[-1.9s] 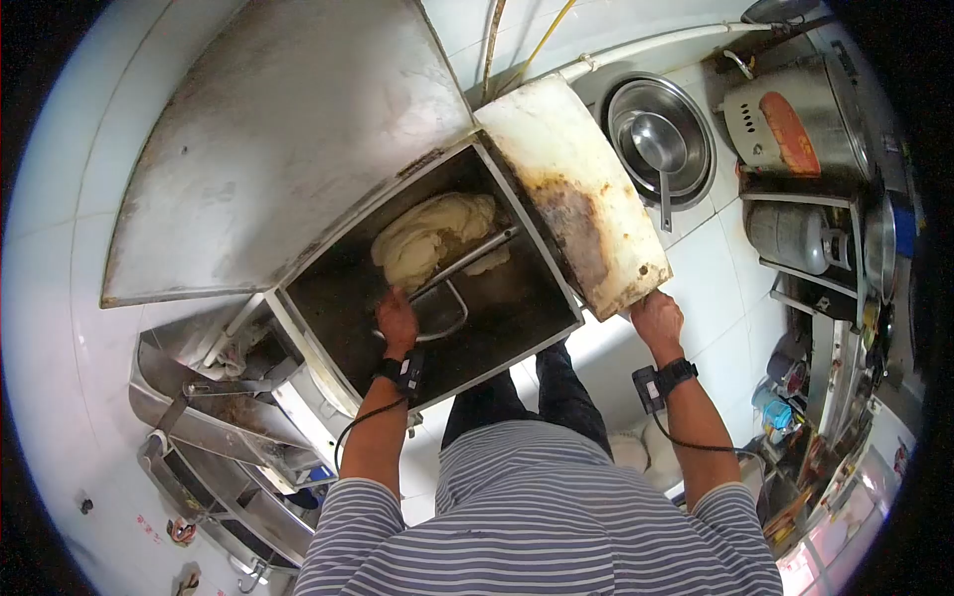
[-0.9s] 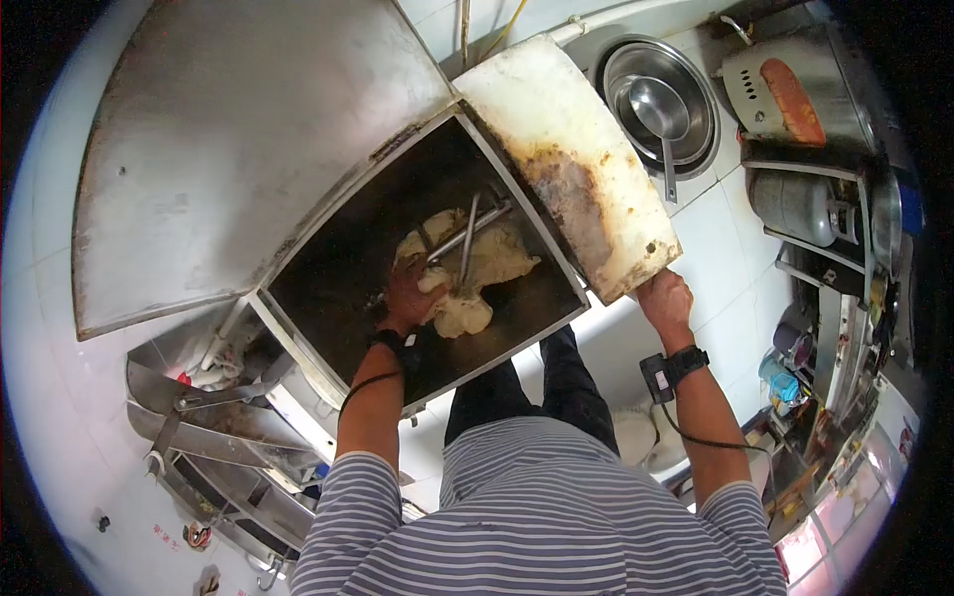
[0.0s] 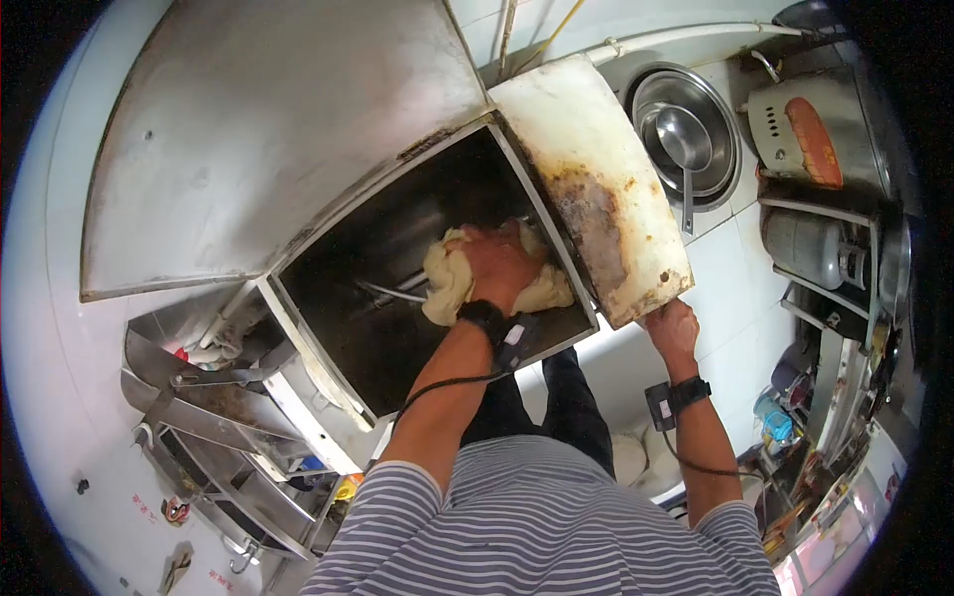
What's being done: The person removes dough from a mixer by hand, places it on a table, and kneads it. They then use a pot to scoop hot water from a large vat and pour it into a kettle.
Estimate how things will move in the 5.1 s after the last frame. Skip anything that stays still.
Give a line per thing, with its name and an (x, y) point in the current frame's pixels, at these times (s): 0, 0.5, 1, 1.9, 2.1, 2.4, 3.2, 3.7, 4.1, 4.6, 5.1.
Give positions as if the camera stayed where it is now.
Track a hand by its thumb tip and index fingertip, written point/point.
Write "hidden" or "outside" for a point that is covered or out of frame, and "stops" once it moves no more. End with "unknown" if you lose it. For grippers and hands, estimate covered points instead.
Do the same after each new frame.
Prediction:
lump of pale dough: (484, 276) (451, 295) (410, 324) (445, 310) (439, 312) (440, 309) (389, 348) (405, 525) outside outside outside
left hand: (543, 249)/(508, 222) (507, 284)/(492, 249) (397, 314)/(374, 283) (409, 327)/(370, 301) (413, 334)/(369, 308) (422, 334)/(377, 306) (392, 374)/(356, 342) (482, 508)/(412, 477) (456, 573)/(413, 572) outside outside
right hand: (652, 304)/(662, 306) (650, 305)/(662, 308) (653, 310)/(667, 307) (509, 243)/(511, 220) (507, 243)/(497, 252) (488, 261)/(481, 270) (440, 271)/(429, 274) (499, 428)/(464, 382) (411, 570)/(398, 544) outside outside

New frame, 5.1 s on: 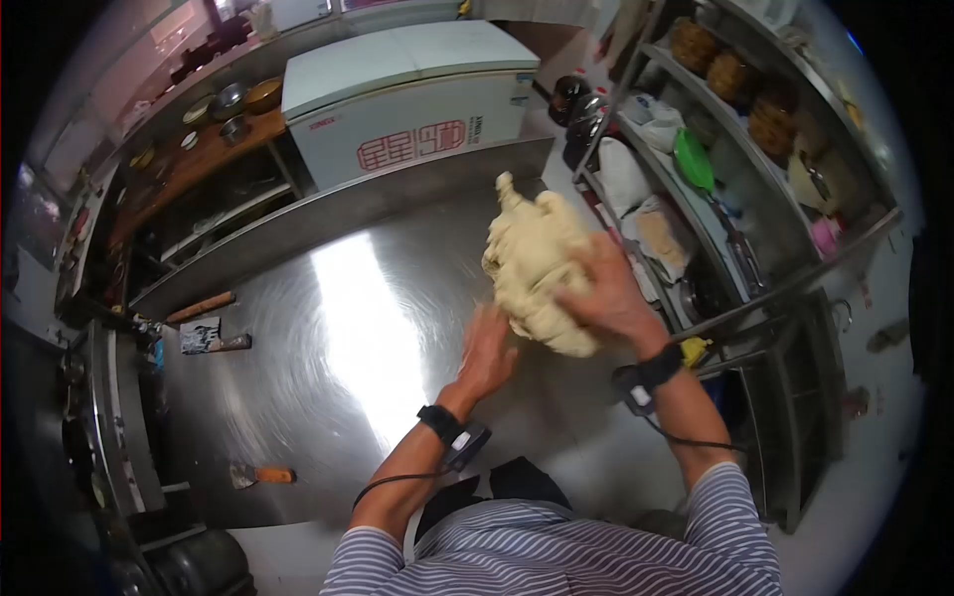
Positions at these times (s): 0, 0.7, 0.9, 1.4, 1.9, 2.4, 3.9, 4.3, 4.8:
lump of pale dough: (540, 268) (510, 282) (505, 276) (507, 284) hidden hidden (479, 295) stops
large steel basin: (137, 581) (137, 581) (137, 581) (137, 581) (137, 581) (137, 581) hidden (103, 556) (142, 462)
left hand: (514, 349)/(511, 307) (382, 482)/(366, 468) (352, 532)/(336, 523) outside outside outside outside outside outside
right hand: (560, 294)/(570, 253) (487, 278)/(482, 234) (487, 286)/(481, 243) (393, 363)/(381, 333) (248, 510)/(244, 505) (191, 586)/(190, 579) (129, 585)/(131, 585) (128, 571)/(129, 566) (184, 516)/(190, 512)

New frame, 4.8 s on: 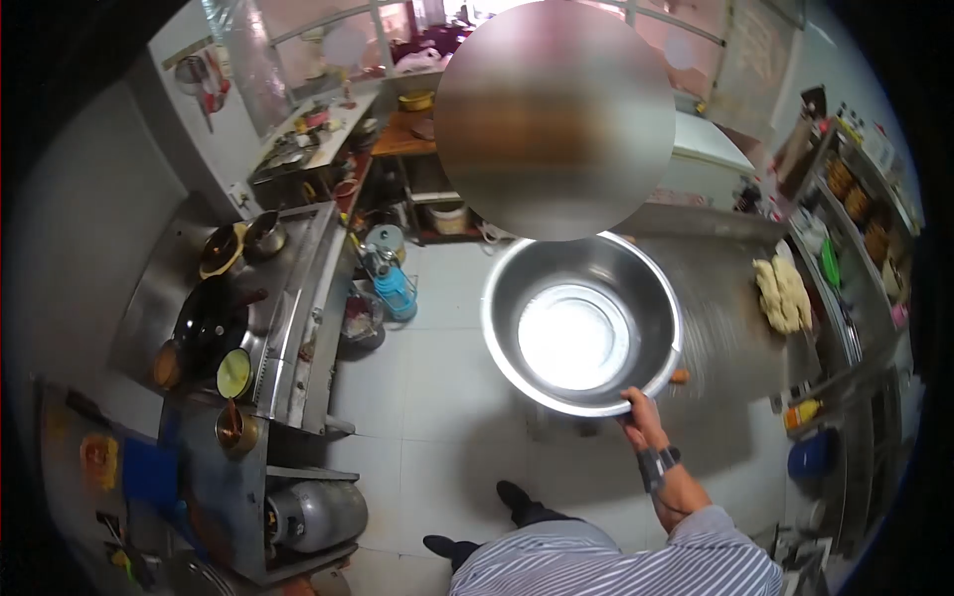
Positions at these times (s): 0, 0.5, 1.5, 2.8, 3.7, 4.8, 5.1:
large steel basin: (581, 323) (605, 312) hidden (520, 282) stops
small metal oil pot with brush: (236, 428) hidden hidden (224, 426) (252, 291) (276, 261) (261, 266)
left hand: outside/(410, 594) outside outside outside (319, 540)/(324, 542) (409, 518)/(412, 531) (409, 543)/(414, 555)
right hand: (624, 390)/(621, 390) (641, 355)/(636, 354) (328, 590)/(330, 588) (238, 414)/(243, 413) (288, 282)/(290, 283) (297, 266)/(301, 258) (294, 286)/(302, 288)

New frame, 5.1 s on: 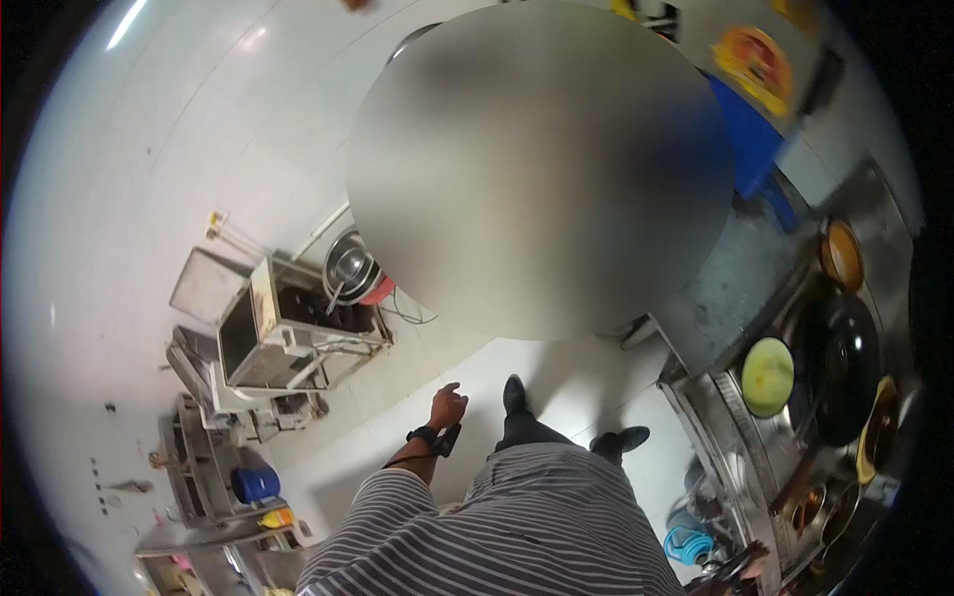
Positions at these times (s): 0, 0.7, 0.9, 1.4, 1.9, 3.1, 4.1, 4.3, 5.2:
long-handled steel scoop pot: (349, 267) (349, 267) (349, 267) (348, 264) (345, 259) (658, 235) (700, 219) stops
medium steel bowl: (349, 264) (349, 264) (349, 264) (349, 257) (352, 260) (654, 222) (689, 214) stops
large round steel vat lid: (555, 98) (555, 98) (555, 98) (555, 98) (555, 98) (555, 98) (560, 105) (560, 104) (484, 17)
left hand: (464, 398)/(459, 386) (360, 339)/(355, 338) (335, 322)/(331, 324) (328, 304)/(322, 300) (328, 298)/(328, 297) (570, 232)/(583, 224) (568, 80)/(565, 82) (568, 82)/(559, 85) (507, 15)/(502, 13)
right hand: (754, 524)/(745, 528) (608, 352)/(605, 358) (515, 270)/(515, 276) (357, 258)/(363, 265) (361, 261)/(369, 270) (628, 262)/(623, 262) (554, 388)/(540, 379) (540, 407)/(526, 399) (581, 392)/(568, 390)

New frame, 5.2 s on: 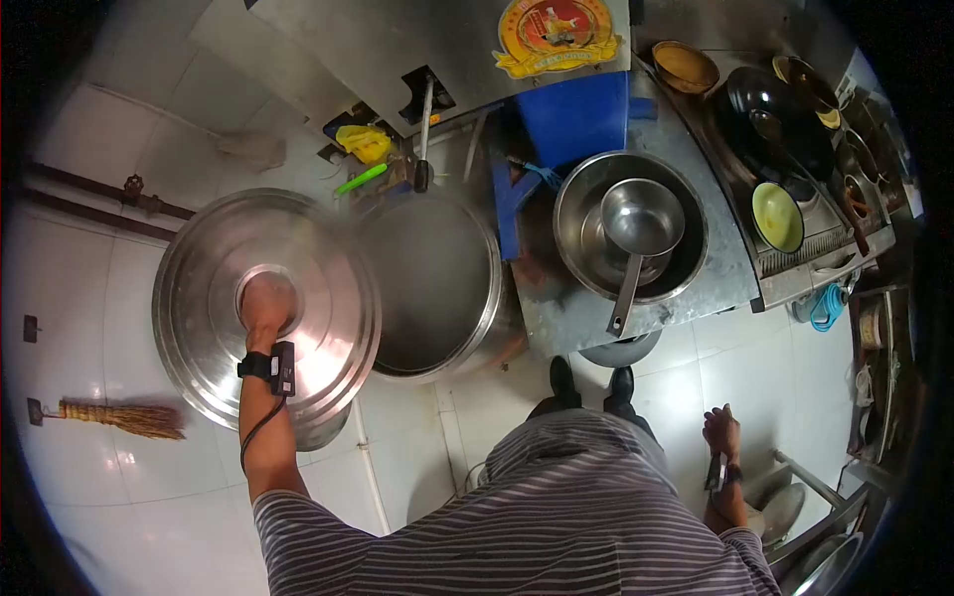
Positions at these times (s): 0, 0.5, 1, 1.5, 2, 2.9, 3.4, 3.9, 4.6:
large round steel vat lid: (267, 308) (262, 311) (264, 316) (275, 317) (287, 309) (316, 309) (331, 307) (308, 311) (351, 360)
left hand: (284, 284)/(275, 287) (279, 284)/(270, 285) (281, 295)/(272, 293) (294, 296)/(285, 295) (303, 293)/(295, 299) (313, 286)/(311, 299) (322, 288)/(323, 296) (319, 284)/(314, 290) (316, 334)/(324, 343)
right hand: (719, 409)/(710, 419) (703, 426)/(708, 422) (705, 415)/(705, 416) (722, 407)/(711, 412) (718, 415)/(713, 422) (720, 418)/(714, 424) (718, 409)/(716, 421) (724, 389)/(719, 399) (723, 371)/(722, 374)

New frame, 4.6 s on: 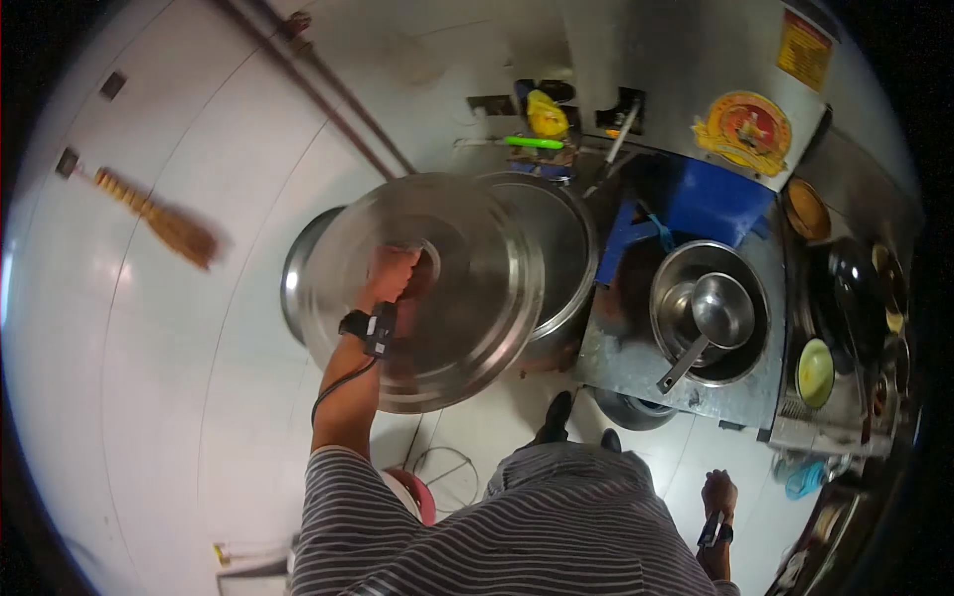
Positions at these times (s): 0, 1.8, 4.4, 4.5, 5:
large round steel vat lid: (420, 291) (393, 514) hidden hidden hidden
blue thermos flask: (802, 478) (802, 478) (760, 533) (762, 543) (799, 543)
left hand: (409, 249)/(410, 261) (383, 520)/(380, 521) (681, 513)/(673, 516) (691, 500)/(685, 504) (672, 374)/(678, 399)
right hand: (711, 474)/(709, 477) (648, 524)/(647, 524) (784, 538)/(783, 538) (788, 549)/(786, 550) (814, 582)/(813, 582)

